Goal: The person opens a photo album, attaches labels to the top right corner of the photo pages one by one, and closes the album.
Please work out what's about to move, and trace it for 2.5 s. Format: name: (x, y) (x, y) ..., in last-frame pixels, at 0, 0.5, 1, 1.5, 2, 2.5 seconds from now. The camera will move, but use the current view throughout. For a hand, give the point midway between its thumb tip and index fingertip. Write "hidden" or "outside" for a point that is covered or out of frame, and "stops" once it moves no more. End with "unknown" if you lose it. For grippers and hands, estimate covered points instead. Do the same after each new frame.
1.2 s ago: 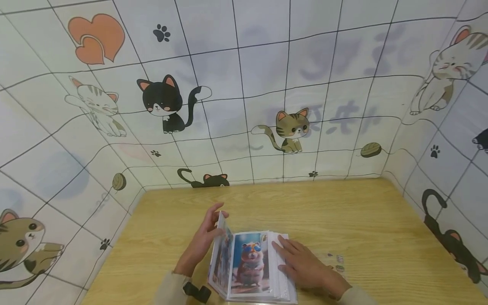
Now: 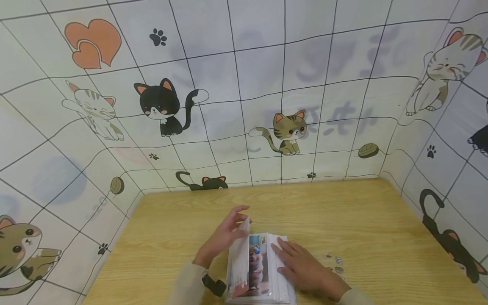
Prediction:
left hand: (252, 219) (264, 225) (270, 231) (273, 234) (274, 238) (274, 238)

